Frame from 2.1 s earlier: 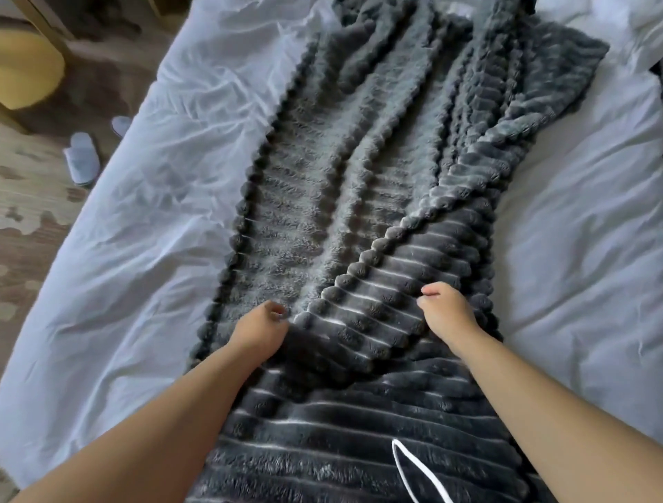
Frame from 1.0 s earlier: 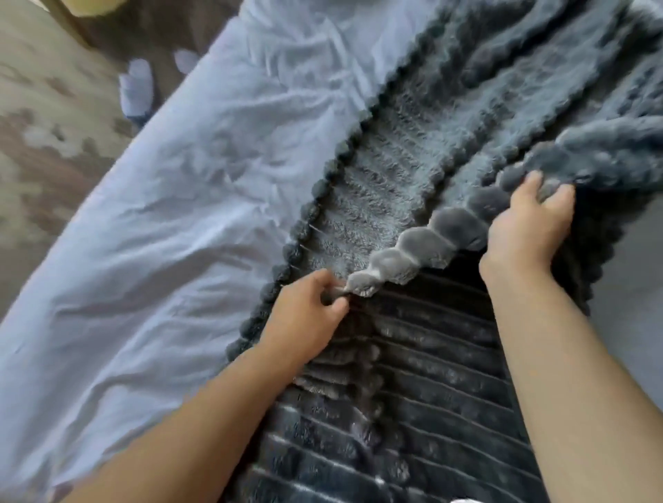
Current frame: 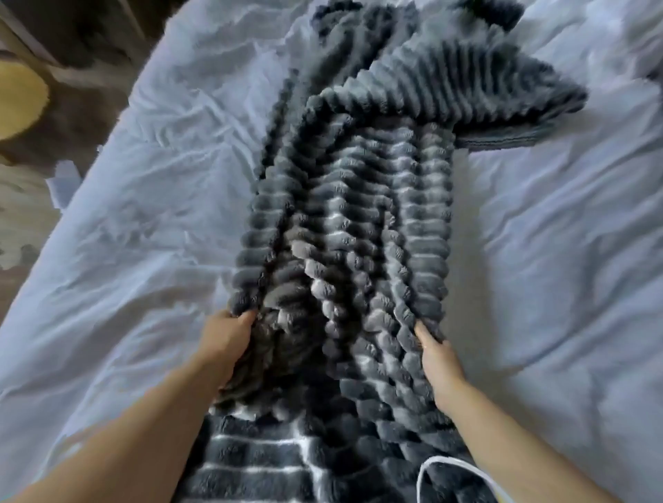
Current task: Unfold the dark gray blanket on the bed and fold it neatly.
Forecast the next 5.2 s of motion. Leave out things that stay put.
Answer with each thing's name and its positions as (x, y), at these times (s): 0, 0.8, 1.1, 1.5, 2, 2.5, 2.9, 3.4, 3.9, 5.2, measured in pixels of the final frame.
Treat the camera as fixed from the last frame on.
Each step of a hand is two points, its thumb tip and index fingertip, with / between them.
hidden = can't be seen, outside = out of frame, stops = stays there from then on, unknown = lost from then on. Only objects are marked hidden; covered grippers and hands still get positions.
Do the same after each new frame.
dark gray ribbed blanket: (357, 244) (397, 297) (387, 351) (392, 330) (382, 276) (359, 269) (351, 267) (383, 287) (459, 219) (392, 359)
left hand: (253, 308)/(253, 325) (193, 312)/(204, 295) outside/(170, 502) (247, 413)/(242, 388) (296, 292)/(293, 276) (294, 286)/(298, 279) (235, 292)/(232, 294) (294, 242)/(285, 267) outside (209, 352)/(255, 315)
right hand: (414, 318)/(420, 337) (585, 397)/(541, 367) outside (520, 431)/(529, 444) (388, 251)/(378, 254) (409, 218)/(399, 223) (308, 197)/(307, 206) (485, 317)/(512, 328) outside (577, 459)/(553, 452)

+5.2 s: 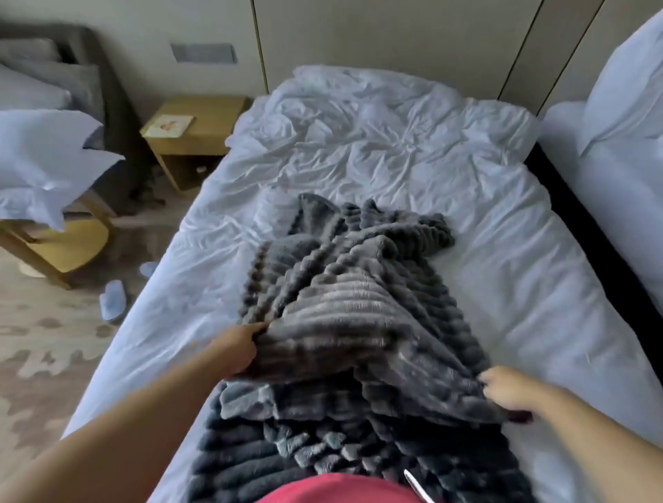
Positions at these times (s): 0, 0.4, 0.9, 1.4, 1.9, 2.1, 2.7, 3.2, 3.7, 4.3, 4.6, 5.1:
dark gray ribbed blanket: (357, 342) (360, 367) (349, 351) (351, 328) (351, 322) (345, 305) (346, 309) (338, 275) (371, 179) (425, 190) (429, 160) outside
left hand: (245, 340)/(269, 324) (250, 402)/(244, 410) (298, 344)/(306, 329) (295, 302)/(297, 303) (308, 268)/(308, 271) (308, 276)/(303, 271) (300, 268)/(301, 264) (312, 197)/(318, 219) (368, 55)/(380, 58) outside/(476, 31) outside/(454, 25) outside
right hand: (486, 386)/(477, 391) (474, 418)/(480, 434) (362, 302)/(361, 286) (366, 299)/(361, 306) (361, 267)/(360, 267) (363, 244)/(354, 241) (350, 274)/(353, 271) (344, 240)/(329, 227) (390, 68)/(392, 79) (448, 12)/(457, 22) outside outside

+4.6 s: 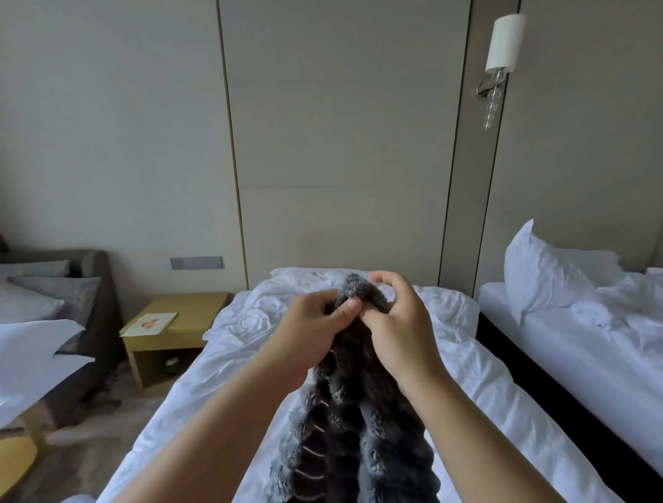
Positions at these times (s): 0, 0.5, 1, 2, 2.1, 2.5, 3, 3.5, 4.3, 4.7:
dark gray ribbed blanket: (357, 415) (319, 317) (290, 275) (276, 318) (287, 324) (283, 329) (266, 337) (250, 344) (344, 396) (306, 413)
left hand: (358, 297)/(362, 320) (280, 159)/(298, 171) (234, 146)/(250, 159) (258, 204)/(273, 204) (238, 194)/(256, 202) (252, 188)/(268, 197) (269, 212)/(281, 226) (272, 233)/(270, 235) (341, 317)/(339, 276) (286, 269)/(304, 258)
right hand: (354, 299)/(360, 279) (321, 299)/(304, 295) (323, 235)/(320, 231) (299, 311)/(290, 299) (317, 281)/(336, 282) (327, 272)/(331, 269) (270, 319)/(262, 303) (282, 382)/(245, 363) (342, 282)/(339, 281) (360, 442)/(366, 436)

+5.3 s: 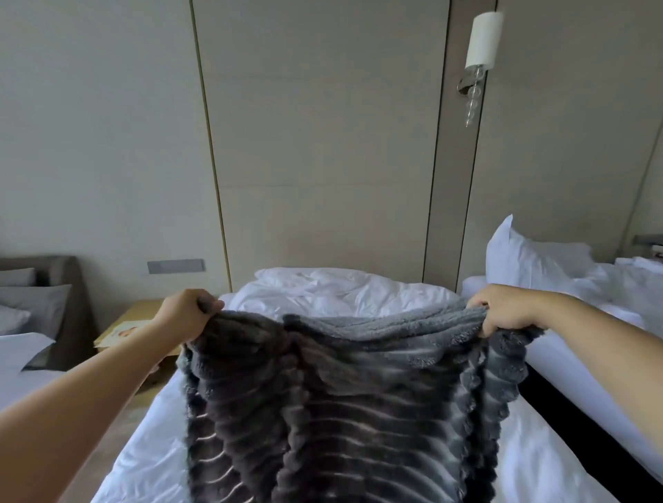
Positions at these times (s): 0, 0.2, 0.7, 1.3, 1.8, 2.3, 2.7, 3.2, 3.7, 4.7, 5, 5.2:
dark gray ribbed blanket: (347, 410) (365, 368) (353, 289) (349, 435) outside (331, 389) (326, 397) (331, 442) (330, 478) outside outside outside
left hand: (218, 303)/(217, 310) (242, 231)/(237, 243) (183, 76)/(189, 98) (268, 321)/(251, 326) outside (254, 302)/(273, 306) (273, 393)/(271, 396) (261, 471)/(255, 479) outside outside outside outside
right hand: (486, 337)/(473, 324) (487, 243)/(463, 209) (506, 111)/(487, 109) (433, 352)/(432, 347) outside (379, 306)/(381, 310) (384, 363)/(391, 374) (409, 479)/(416, 479) outside outside outside outside

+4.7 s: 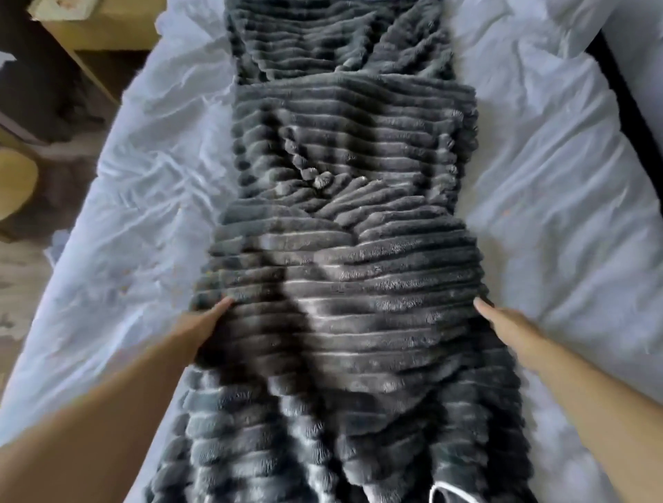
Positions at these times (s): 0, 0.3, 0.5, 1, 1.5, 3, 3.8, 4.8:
dark gray ribbed blanket: (347, 254) (350, 274) (350, 274) (353, 200) (354, 209) (365, 346) outside outside
left hand: (232, 297)/(216, 320) (239, 403)/(227, 418) (251, 432)/(241, 415) (228, 265)/(188, 280) (225, 338)/(222, 355) outside outside unknown
right hand: (473, 298)/(486, 312) (471, 396)/(496, 406) (458, 449)/(468, 450) (505, 267)/(512, 277) (482, 321)/(512, 318) outside outside outside

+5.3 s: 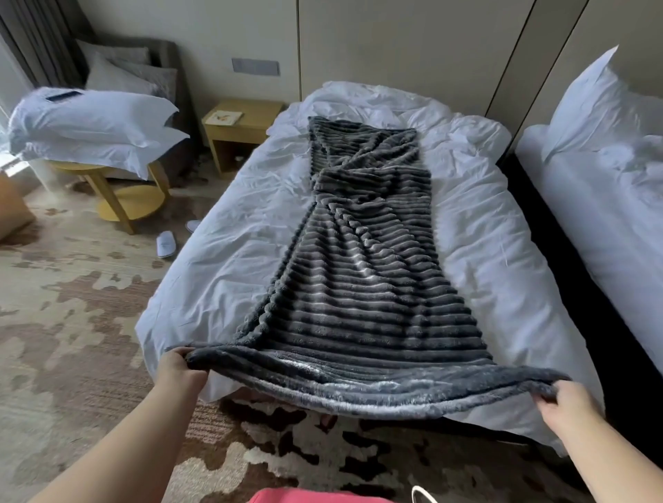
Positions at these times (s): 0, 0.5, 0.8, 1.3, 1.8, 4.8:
dark gray ribbed blanket: (371, 275) (367, 254) (376, 243) (368, 228) (371, 251) (361, 245)
left hand: (200, 357)/(202, 342) (253, 290)/(253, 276) (260, 226)/(263, 220) (278, 294)/(277, 294) (289, 304)/(293, 307) (256, 273)/(254, 275)
right hand: (534, 370)/(530, 384) (509, 331)/(507, 330) (516, 270)/(510, 266) (458, 300)/(456, 298) (456, 336)/(452, 339) (507, 346)/(512, 344)

